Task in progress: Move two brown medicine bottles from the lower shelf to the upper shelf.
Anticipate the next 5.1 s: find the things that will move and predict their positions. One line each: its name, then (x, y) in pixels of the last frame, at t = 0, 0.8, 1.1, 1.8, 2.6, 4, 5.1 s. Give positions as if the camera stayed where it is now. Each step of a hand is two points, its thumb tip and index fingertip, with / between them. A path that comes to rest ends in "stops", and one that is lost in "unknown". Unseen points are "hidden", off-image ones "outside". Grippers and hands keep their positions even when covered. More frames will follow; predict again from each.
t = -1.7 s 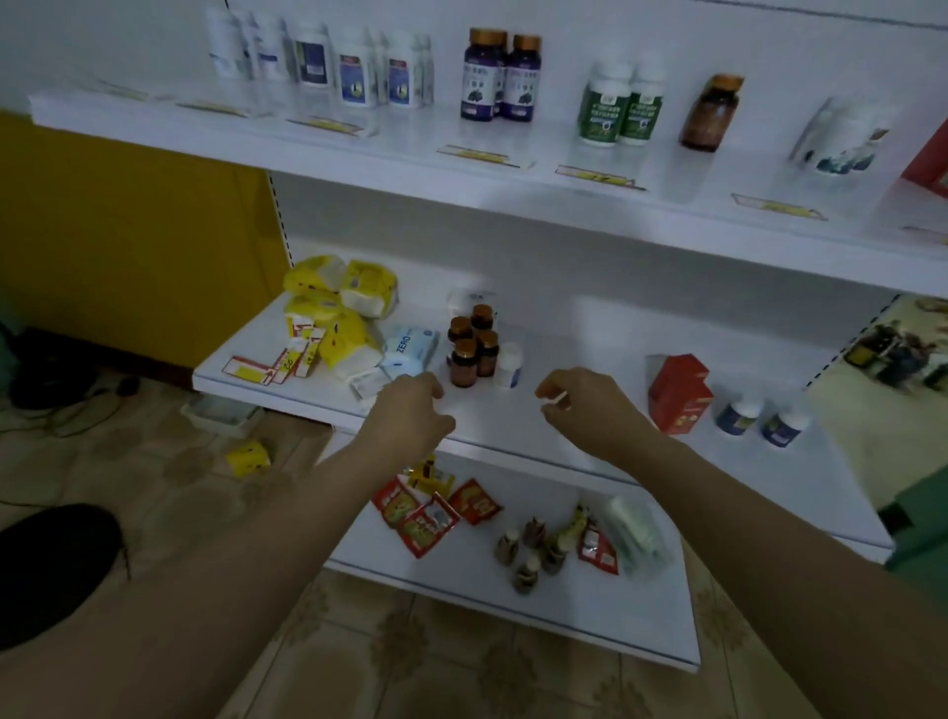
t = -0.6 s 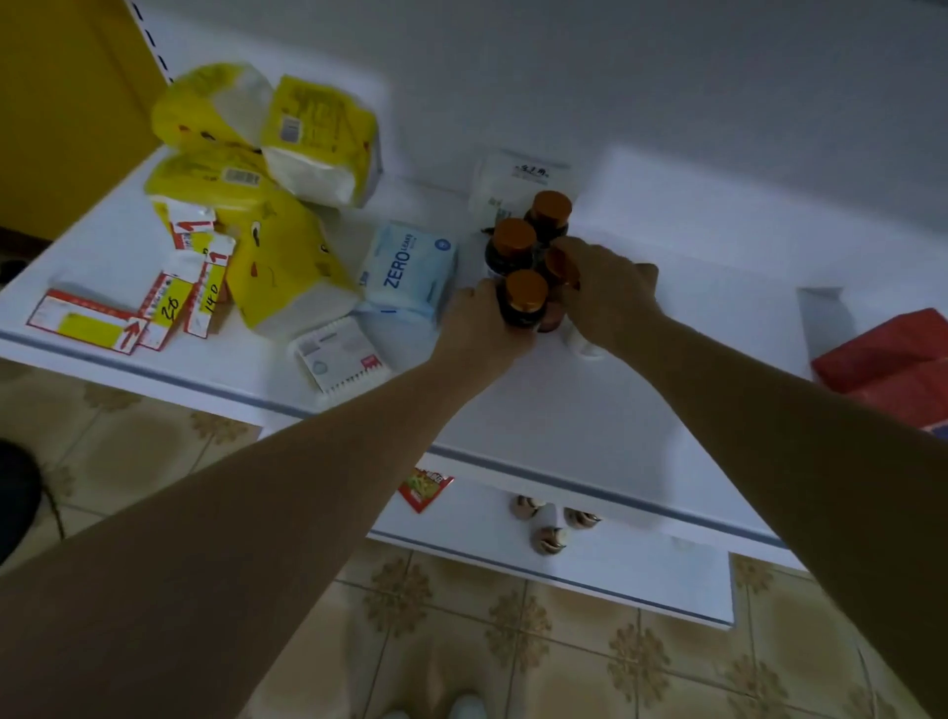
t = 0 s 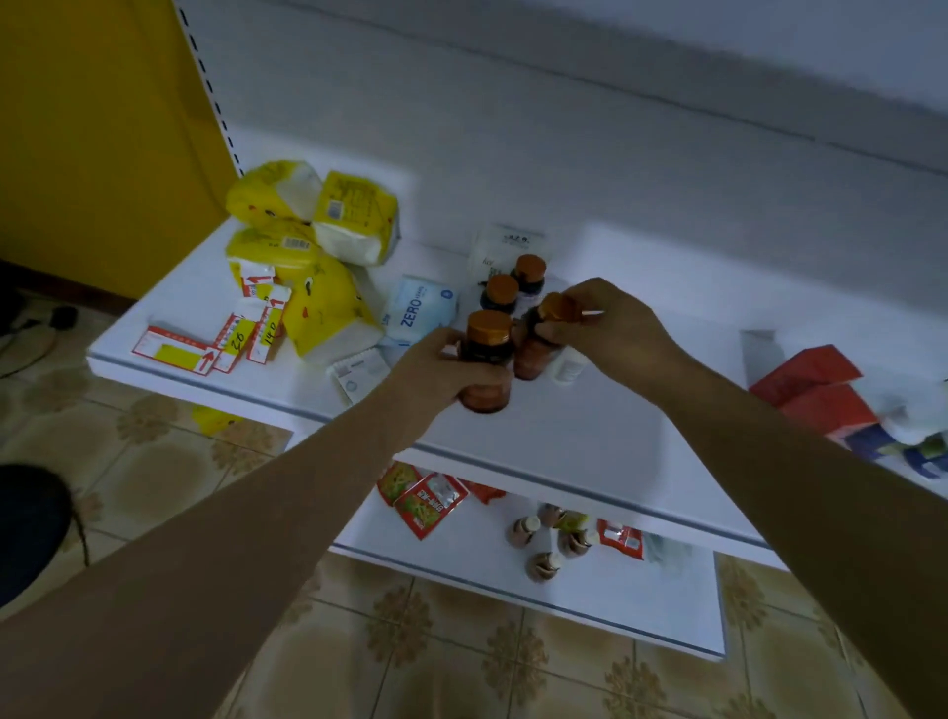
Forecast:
brown medicine bottle: (486, 362) hidden hidden hidden outside outside outside
brown medicine bottle: (544, 335) hidden hidden hidden outside outside outside

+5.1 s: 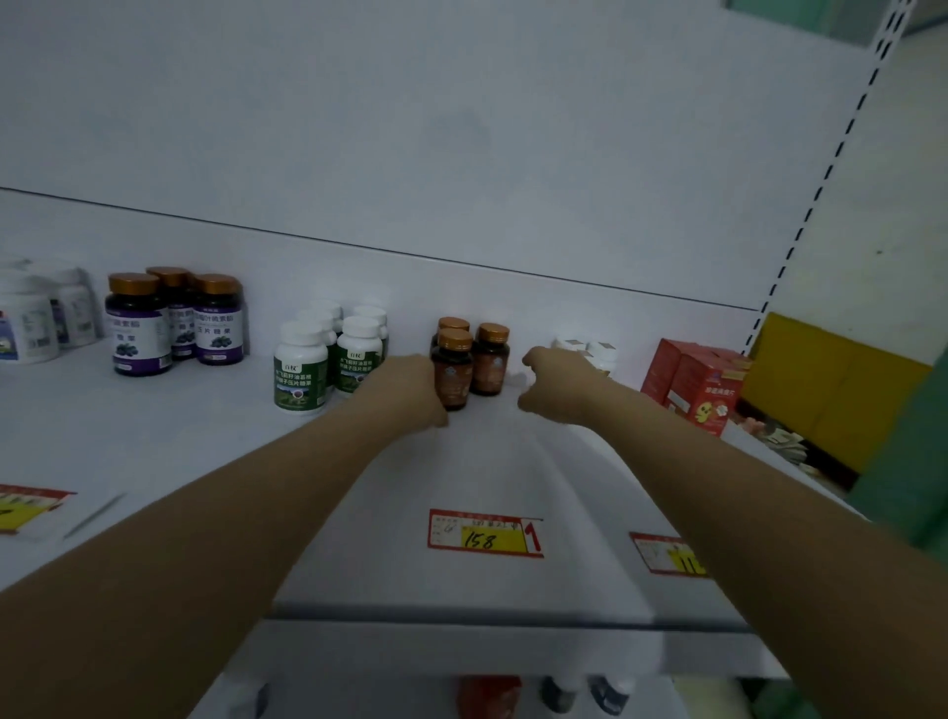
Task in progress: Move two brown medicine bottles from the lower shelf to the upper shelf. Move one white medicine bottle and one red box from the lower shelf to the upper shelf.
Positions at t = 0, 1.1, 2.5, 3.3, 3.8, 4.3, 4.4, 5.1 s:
white bottle with light blue label: (239, 701) (239, 701) (257, 685) outside hidden hidden hidden (823, 523)
red box with cartoon chick: (487, 698) (487, 698) (463, 697) outside hidden hidden hidden outside
left hand: (452, 415)/(426, 377) outside (271, 691)/(250, 644) outside unknown
right hand: (524, 391)/(528, 363) outside (449, 718)/(476, 652) outside unknown

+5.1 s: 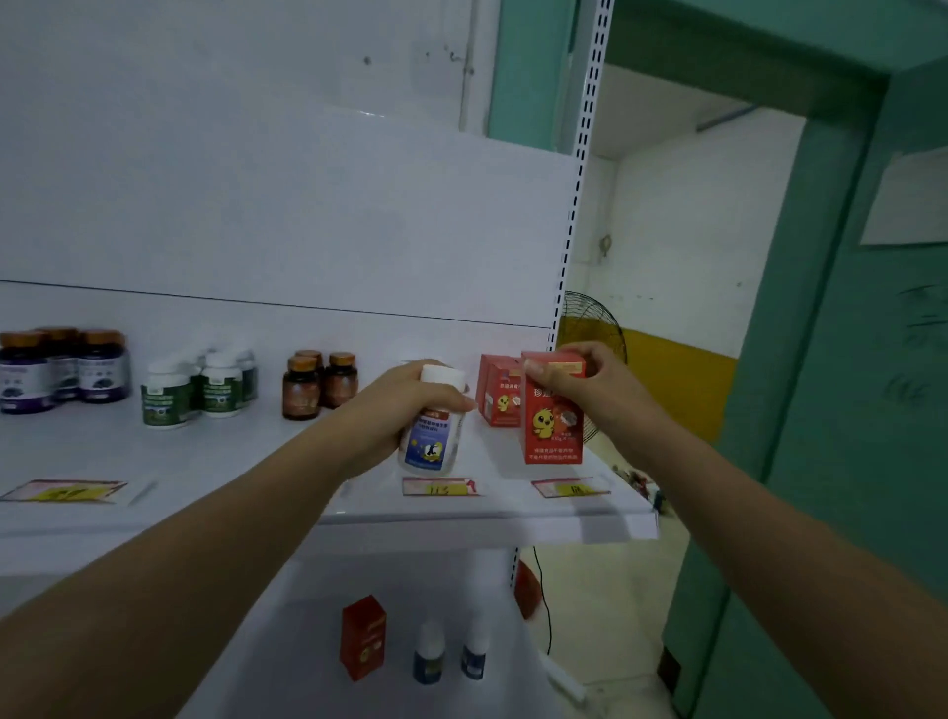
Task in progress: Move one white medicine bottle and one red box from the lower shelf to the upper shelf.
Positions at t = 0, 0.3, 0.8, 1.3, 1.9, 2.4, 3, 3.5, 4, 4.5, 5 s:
white bottle with light blue label: (432, 422) (476, 387) (476, 383) (457, 383) (435, 395) (288, 414) outside outside outside hidden hidden
left hand: (476, 406)/(468, 388) (502, 375)/(497, 364) (496, 374)/(493, 364) (474, 373)/(472, 364) (463, 384)/(454, 373) (326, 385)/(317, 381) outside outside outside outside outside
right hand: (530, 363)/(554, 351) (535, 399)/(551, 381) (535, 391)/(549, 374) (528, 383)/(546, 354) (523, 388)/(540, 348) (397, 419)/(408, 398) outside outside outside outside outside

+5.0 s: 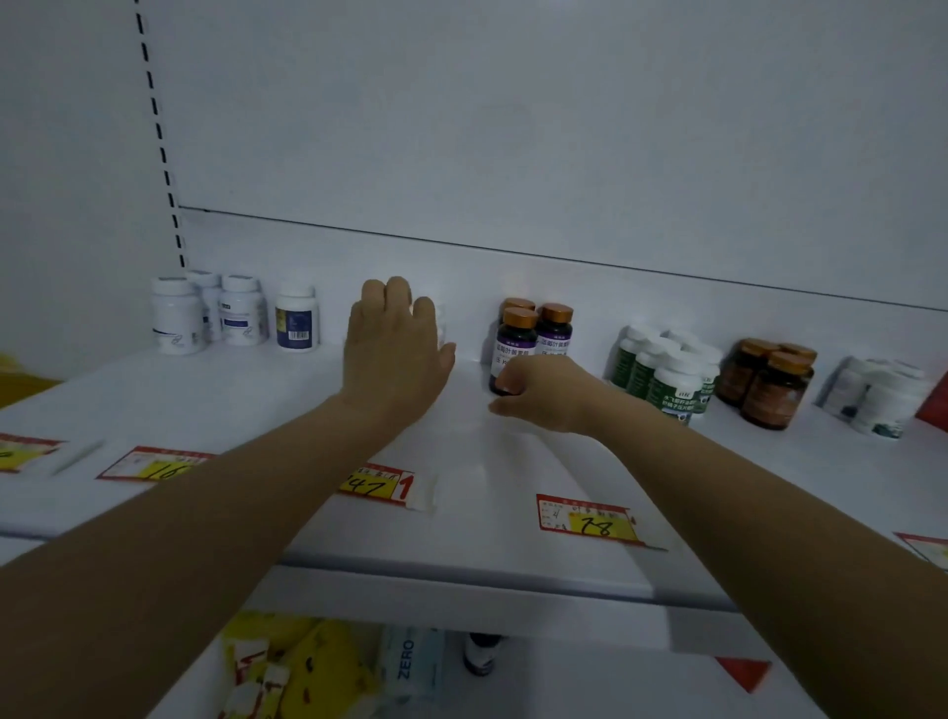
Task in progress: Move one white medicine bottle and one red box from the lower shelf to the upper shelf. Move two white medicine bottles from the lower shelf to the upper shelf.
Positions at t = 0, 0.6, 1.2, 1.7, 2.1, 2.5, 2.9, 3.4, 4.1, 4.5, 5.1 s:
white bottle with navy and gold label: (843, 691) (843, 691) (843, 691) (843, 691) (843, 691) (843, 691) (842, 682) outside outside outside hidden
white bottle with navy and gold label: (890, 698) (890, 698) (890, 698) (890, 698) (890, 698) (890, 698) (892, 693) outside outside outside outside
left hand: (452, 331)/(417, 312) (436, 430)/(388, 397) outside outside outside outside (880, 702)/(810, 643) outside/(850, 693) outside outside unknown
right hand: (488, 404)/(507, 402) (546, 462)/(558, 423) outside outside outside outside outside/(919, 660) outside/(890, 687) outside outside unknown

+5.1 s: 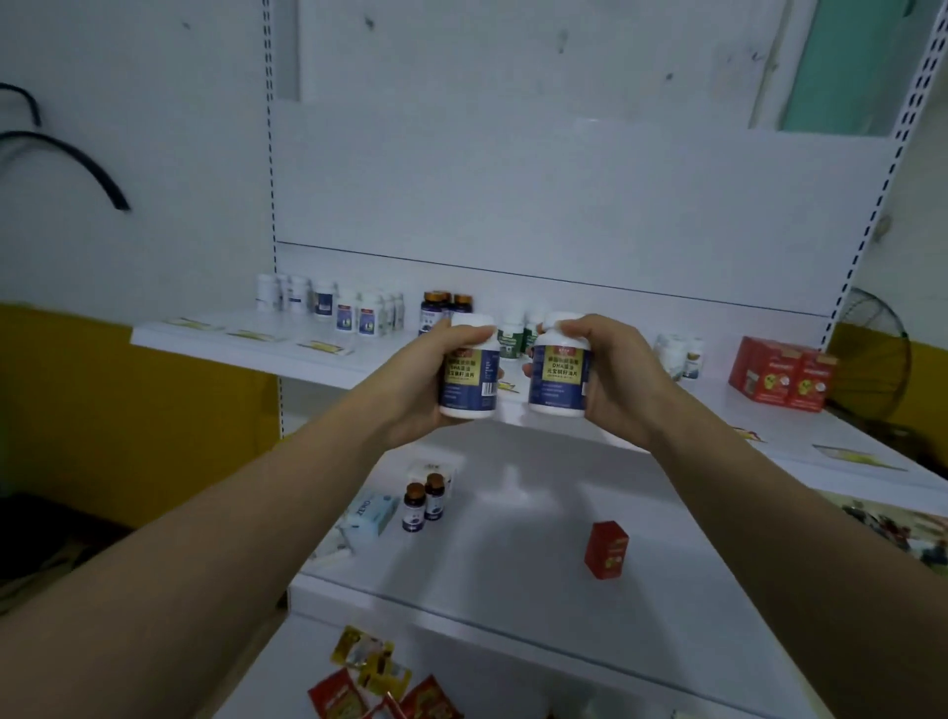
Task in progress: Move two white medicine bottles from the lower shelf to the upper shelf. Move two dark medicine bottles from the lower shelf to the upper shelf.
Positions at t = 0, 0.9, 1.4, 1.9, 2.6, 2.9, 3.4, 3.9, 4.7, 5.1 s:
white bottle with navy and gold label: (470, 368) (253, 309) (255, 283) (277, 303) (306, 298) (314, 298) stops
white bottle with navy and gold label: (560, 366) (321, 307) (307, 288) (305, 310) (331, 304) (333, 304) (336, 303) stops
left hand: (494, 331)/(487, 333) (263, 278)/(275, 282) (271, 269)/(276, 269) (286, 310)/(297, 301) (310, 302)/(309, 304) (319, 299)/(314, 300) (323, 308)/(325, 304) (320, 322)/(322, 314) (278, 309)/(282, 302) (309, 326)/(318, 318)
right hand: (556, 328)/(542, 331) (309, 280)/(298, 284) (293, 265)/(288, 268) (281, 308)/(293, 296) (324, 303)/(338, 287) (330, 294)/(339, 285) (334, 299)/(341, 281) (338, 296)/(344, 281) (302, 308)/(322, 299) (348, 342)/(370, 338)

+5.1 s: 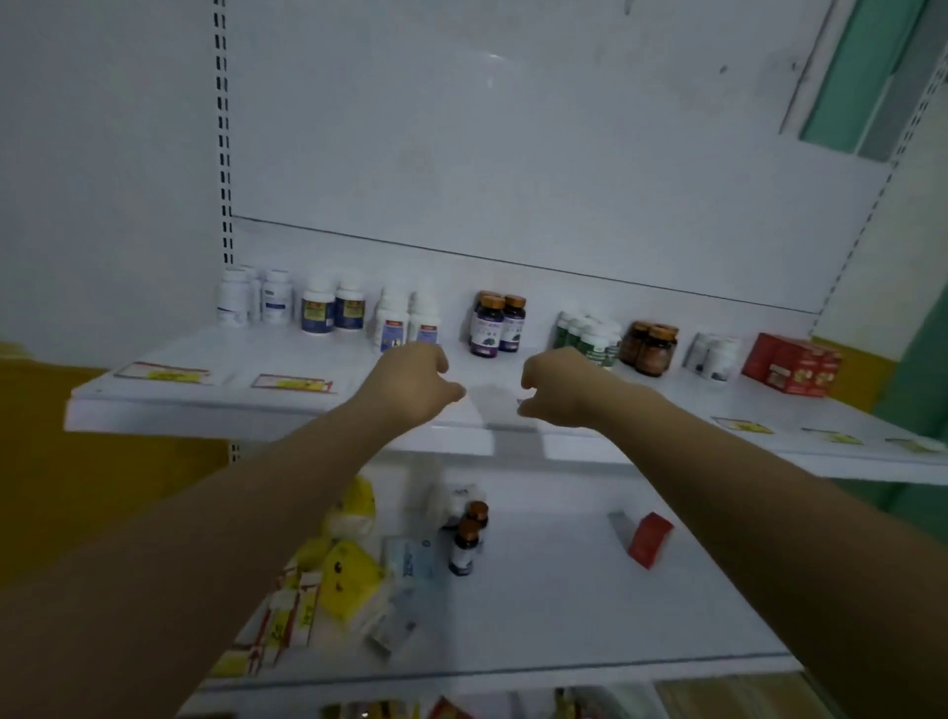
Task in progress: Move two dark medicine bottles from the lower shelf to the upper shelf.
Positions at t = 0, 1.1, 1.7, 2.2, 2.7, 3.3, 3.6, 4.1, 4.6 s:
dark bottle with purple label: (464, 547) (464, 547) (468, 542) (483, 600) (503, 669) (589, 461) (640, 429) (642, 428) (555, 385)
dark bottle with purple label: (477, 522) (477, 522) (477, 524) (507, 592) (539, 680) (695, 467) (754, 435) (748, 439) (651, 396)
left hand: (466, 382)/(447, 361) (491, 563)/(465, 552) (483, 548)/(463, 530) (502, 610)/(481, 587) (533, 620)/(523, 620) (627, 392)/(612, 412) (674, 350)/(686, 371) (695, 363)/(667, 363) (594, 342)/(573, 328)
right hand: (521, 398)/(530, 385) (539, 556)/(531, 536) (474, 518)/(471, 504) (510, 586)/(503, 573) (540, 627)/(533, 635) (697, 372)/(657, 415) (758, 325)/(735, 375) (742, 335)/(716, 372) (655, 327)/(621, 338)

